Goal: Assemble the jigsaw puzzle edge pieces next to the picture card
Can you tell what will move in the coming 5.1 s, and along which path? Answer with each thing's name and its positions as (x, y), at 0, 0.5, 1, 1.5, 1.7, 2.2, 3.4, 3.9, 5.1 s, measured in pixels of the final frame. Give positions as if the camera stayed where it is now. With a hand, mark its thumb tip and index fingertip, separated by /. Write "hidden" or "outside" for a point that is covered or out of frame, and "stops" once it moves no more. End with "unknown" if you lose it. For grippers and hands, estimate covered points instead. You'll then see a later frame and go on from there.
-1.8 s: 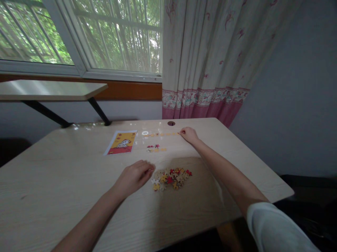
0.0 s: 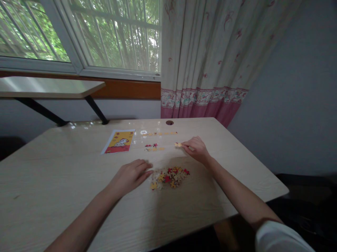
yellow puzzle piece with small mark: (177, 145) (178, 143) (182, 133) (180, 133) (180, 132) (180, 132) (180, 132) (180, 132) (184, 137)
left hand: (150, 172)/(151, 169) (150, 172)/(151, 171) (151, 173)/(152, 171) (151, 173)/(151, 173) (150, 173)/(151, 172) (153, 174)/(156, 170) (161, 174)/(161, 178) (157, 172)/(157, 176) (154, 171)/(153, 176)
right hand: (182, 146)/(181, 147) (183, 144)/(182, 144) (185, 133)/(184, 134) (183, 134)/(182, 133) (183, 133)/(182, 133) (175, 160)/(174, 159) (166, 173)/(164, 170) (176, 149)/(173, 147) (186, 136)/(186, 134)

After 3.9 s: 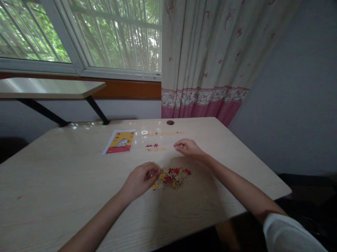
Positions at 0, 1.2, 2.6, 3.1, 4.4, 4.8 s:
yellow puzzle piece with small mark: (181, 132) (184, 137) (169, 149) stops
yellow patterned puzzle piece: hidden hidden hidden (158, 162) (182, 138) (184, 132)
left hand: (158, 172)/(158, 176) (155, 172)/(154, 176) (156, 172)/(154, 177) (156, 165)/(156, 168) (149, 168)/(150, 168) (149, 167)/(149, 167)
right hand: (176, 149)/(174, 148) (187, 136)/(187, 134) (174, 153)/(170, 149) (162, 167)/(162, 162) (185, 139)/(185, 136) (185, 132)/(186, 133)

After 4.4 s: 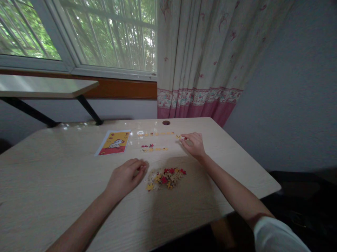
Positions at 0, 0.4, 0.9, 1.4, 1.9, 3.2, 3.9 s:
left hand: (144, 168)/(145, 169) (144, 168)/(145, 168) (144, 168)/(145, 169) (145, 169)/(145, 169) (150, 171)/(150, 173) (157, 170)/(155, 173) (157, 172)/(155, 175)
right hand: (181, 139)/(181, 136) (181, 132)/(183, 133) (180, 133)/(180, 133) (179, 135)/(178, 136) (163, 173)/(160, 169) (163, 169)/(162, 165) (161, 174)/(162, 173)

